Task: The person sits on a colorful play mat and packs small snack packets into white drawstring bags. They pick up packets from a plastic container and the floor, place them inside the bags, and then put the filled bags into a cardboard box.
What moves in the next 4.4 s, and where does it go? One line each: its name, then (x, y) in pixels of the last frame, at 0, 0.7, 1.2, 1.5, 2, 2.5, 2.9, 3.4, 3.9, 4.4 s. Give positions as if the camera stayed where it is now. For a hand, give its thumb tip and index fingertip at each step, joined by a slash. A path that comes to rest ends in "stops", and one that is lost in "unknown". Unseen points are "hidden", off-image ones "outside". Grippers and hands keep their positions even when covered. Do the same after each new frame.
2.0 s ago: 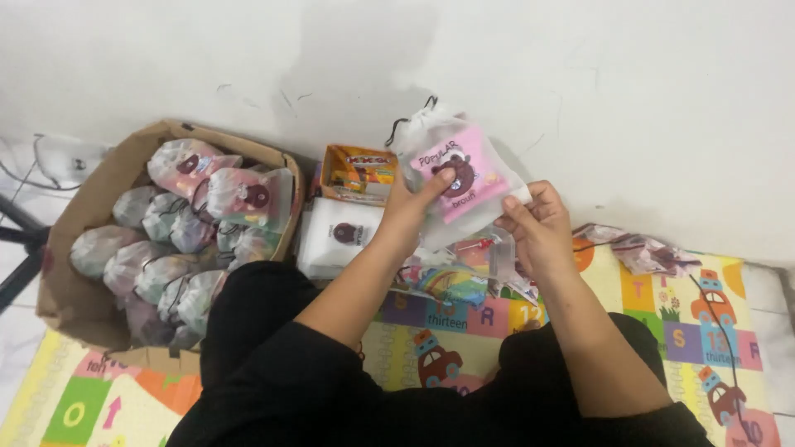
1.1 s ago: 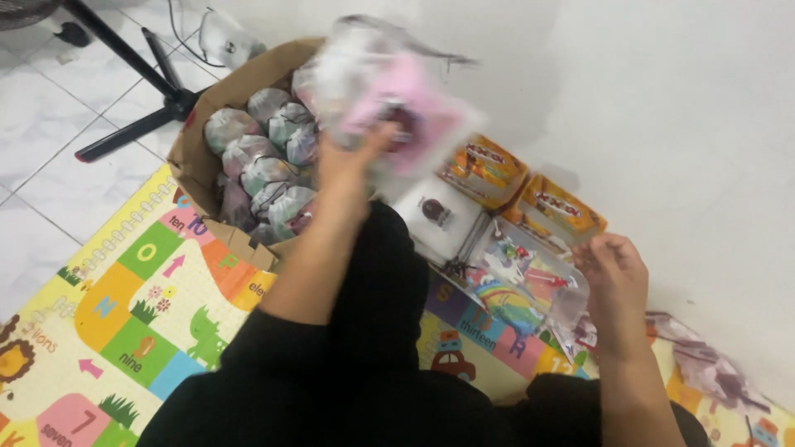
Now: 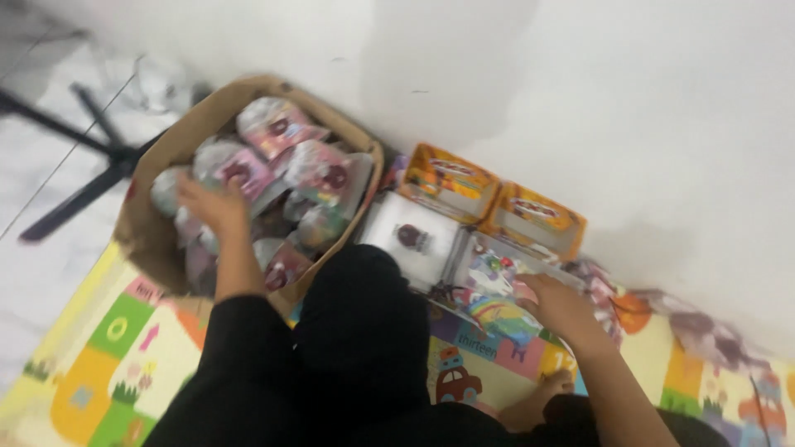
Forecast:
red Garuda snack packet: hidden hidden (623, 337) (623, 337) (623, 337) (623, 337) (623, 337) (636, 337) (647, 238) (574, 230)
left hand: (234, 178)/(181, 173) (568, 319)/(581, 257) (489, 277)/(490, 252) (486, 279)/(483, 244) (503, 282)/(500, 249) (501, 280)/(499, 249) (494, 285)/(496, 253) (504, 286)/(505, 253) (614, 277)/(597, 232) (569, 245)/(546, 201)
right hand: (519, 301)/(515, 280) (551, 303)/(557, 280) (583, 366)/(585, 366) (563, 351)/(561, 352) (559, 313)/(578, 301) (614, 367)/(618, 372) (592, 356)/(599, 361) (614, 332)/(623, 343) (561, 263)/(607, 256) (544, 253)/(561, 224)

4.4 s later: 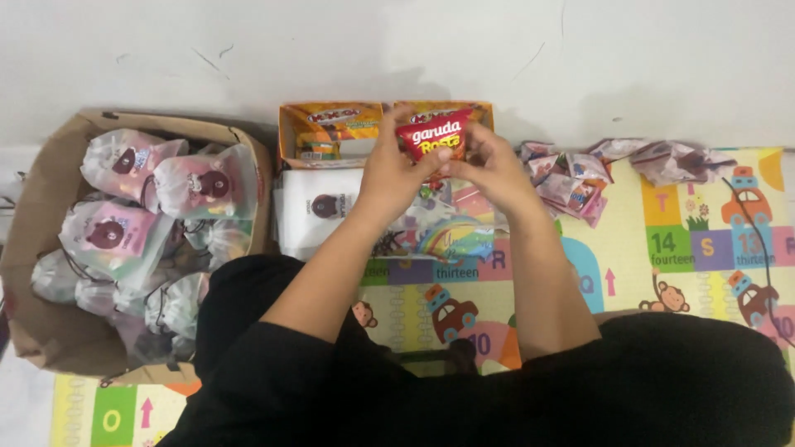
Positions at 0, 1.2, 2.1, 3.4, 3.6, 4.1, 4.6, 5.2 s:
red Garuda snack packet: (435, 138) (414, 188) stops
pink Hello Panda packet: (594, 206) (591, 215) (626, 207) (406, 215) stops
small orange snack packet: (318, 147) (318, 147) (318, 147) (318, 147) (318, 147) (317, 150) (327, 116) (406, 177)
left hand: (449, 153)/(412, 116) (411, 224)/(389, 206) (430, 222)/(415, 201) (359, 225)/(351, 224) (362, 240)/(360, 237) (339, 247)/(347, 240) (328, 213)/(333, 206) (385, 216)/(376, 201)
right hand: (438, 172)/(443, 132) (593, 220)/(588, 236) (617, 216)/(619, 223) (426, 220)/(428, 202) (420, 205)/(429, 178) (329, 158)/(326, 147) (342, 123)/(340, 113) (421, 180)/(431, 152)

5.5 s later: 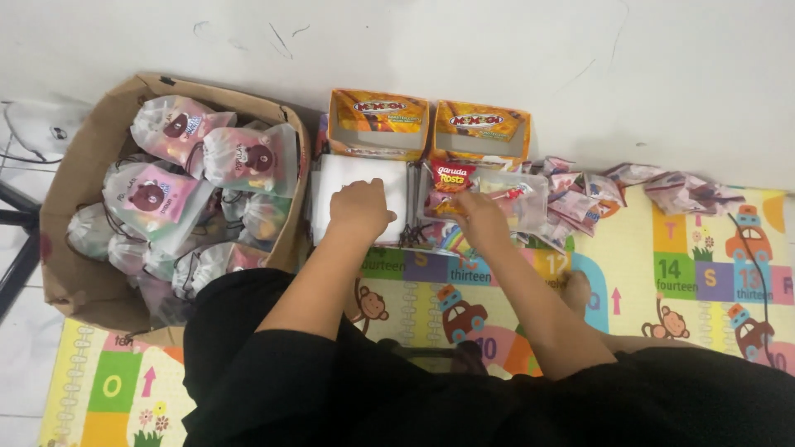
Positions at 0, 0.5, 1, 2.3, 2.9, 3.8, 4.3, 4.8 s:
frosted bear-print drawstring bag: (364, 184) (364, 184) (364, 184) (397, 193) (391, 195) (442, 175) (432, 161) (466, 160)
red Garuda snack packet: (451, 180) (451, 180) (451, 180) (449, 176) (457, 184) (454, 179) (415, 153) (450, 152)
left hand: (388, 218)/(373, 198) (384, 200)/(368, 183) (376, 187)/(362, 173) (375, 155)/(382, 140) (381, 156)/(383, 151) (425, 178)/(437, 155) (471, 187)/(478, 149) (441, 179)/(429, 135)
right hand: (454, 217)/(453, 203) (442, 214)/(443, 210) (406, 205)/(416, 193) (455, 176)/(453, 164) (466, 190)/(474, 177) (450, 189)/(458, 171) (460, 178)/(463, 162) (487, 163)/(491, 149)

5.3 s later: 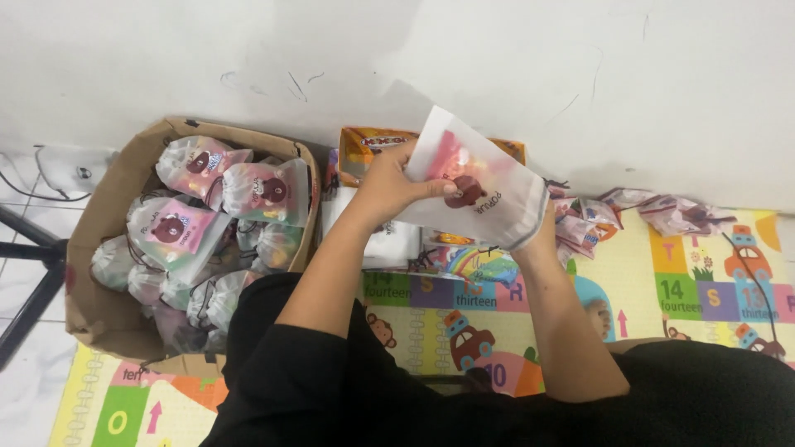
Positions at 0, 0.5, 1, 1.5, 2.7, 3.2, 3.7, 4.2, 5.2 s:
frosted bear-print drawstring bag: (475, 180) (469, 169) (452, 147) (448, 137) (491, 152) (492, 153) (508, 161) (514, 182) (466, 117)
red Garuda snack packet: (462, 169) (444, 154) (422, 127) (417, 123) (464, 142) (465, 142) (476, 149) (486, 158) (424, 110)
pink Hello Panda packet: (453, 227) (453, 227) (453, 227) (453, 227) (596, 144) (567, 144) (560, 158) (530, 190) (456, 147)
left hand: (457, 196)/(444, 160) (446, 192)/(434, 154) (439, 166)/(420, 132) (440, 159)/(421, 132) (483, 170)/(463, 149) (489, 171)/(467, 144) (505, 187)/(489, 156) (522, 200)/(493, 156) (457, 127)/(442, 116)
right hand: (504, 185)/(508, 175) (518, 181)/(521, 173) (463, 217)/(472, 208) (495, 213)/(505, 215) (599, 163)/(586, 161) (552, 179)/(560, 166) (557, 184)/(589, 140) (547, 196)/(545, 190) (505, 205)/(500, 193)

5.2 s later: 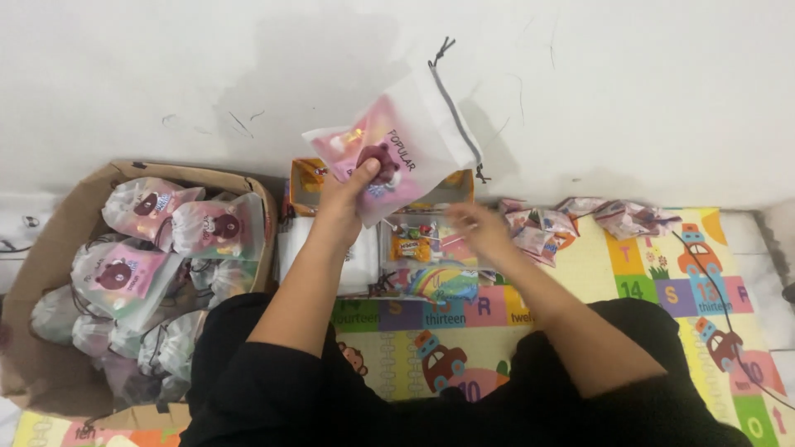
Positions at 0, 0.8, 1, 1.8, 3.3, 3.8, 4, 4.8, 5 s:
frosted bear-print drawstring bag: (395, 147) (416, 167) (415, 166) (407, 168) (435, 194) (431, 205) (421, 183) (453, 164) (473, 151)
red Garuda snack packet: (354, 143) (378, 148) (378, 147) (370, 147) (413, 165) (410, 172) (386, 162) (416, 163) (436, 147)
pink Hello Panda packet: (383, 176) (398, 189) (394, 189) (389, 191) (414, 211) (413, 216) (409, 201) (444, 192) (458, 185)
small orange snack packet: (411, 250) (409, 246) (407, 241) (411, 235) (465, 199) hidden hidden hidden (499, 155)
left hand: (385, 157)/(374, 146) (390, 178)/(389, 167) (390, 177)/(389, 166) (385, 178)/(384, 166) (429, 202)/(424, 176) (425, 194)/(421, 180) (409, 171)/(411, 167) (441, 188)/(427, 162) (408, 167)/(412, 158)
right hand: (452, 225)/(447, 213) (411, 264)/(414, 258) (413, 255)/(412, 251) (413, 252)/(416, 237) (462, 214)/(466, 203) (484, 185)/(466, 185) (484, 182)/(467, 180) (426, 199)/(447, 171) (442, 193)/(457, 163)

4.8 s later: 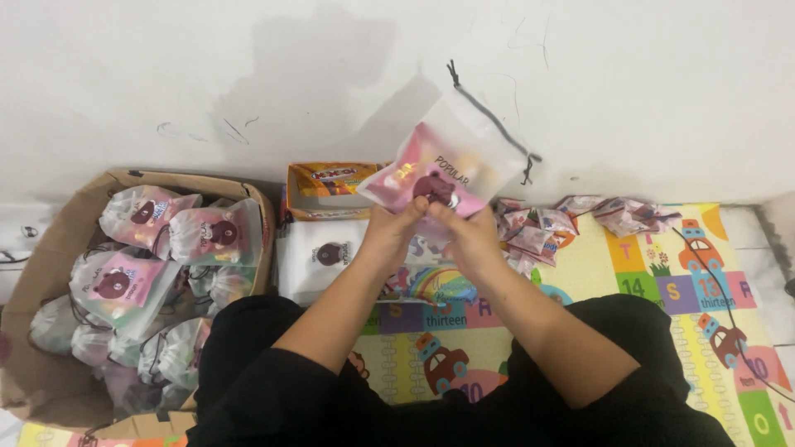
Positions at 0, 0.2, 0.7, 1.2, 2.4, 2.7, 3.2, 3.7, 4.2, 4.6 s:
frosted bear-print drawstring bag: (447, 168) (467, 155) (434, 172) (415, 169) (427, 183) (442, 194) (445, 205) (441, 190) (433, 233) (425, 245)
red Garuda snack packet: (410, 168) (429, 151) (405, 182) hidden hidden hidden hidden hidden hidden hidden
pink Hello Panda packet: (439, 196) (453, 188) (431, 204) hidden hidden hidden hidden hidden hidden hidden
small orange snack packet: hidden (493, 157) (458, 176) hidden hidden hidden hidden hidden hidden hidden
small green and white candy: hidden hidden hidden (409, 235) (488, 129) (484, 148) (451, 169) hidden hidden hidden
left hand: (435, 193)/(421, 166) (401, 173)/(406, 163) (431, 232)/(402, 177) (394, 199)/(370, 161) (402, 217)/(389, 171) (425, 232)/(410, 182) (442, 240)/(423, 187) (435, 228)/(408, 175) (404, 205)/(401, 201) (384, 221)/(385, 227)
right hand: (420, 204)/(441, 175) (437, 198)/(451, 167) (438, 211)/(455, 169) (422, 245)/(421, 237) (497, 163)/(498, 140) (488, 168)/(498, 157) (465, 192)/(457, 174) (483, 177)/(490, 170) (474, 214)/(465, 208) (479, 239)/(471, 231)

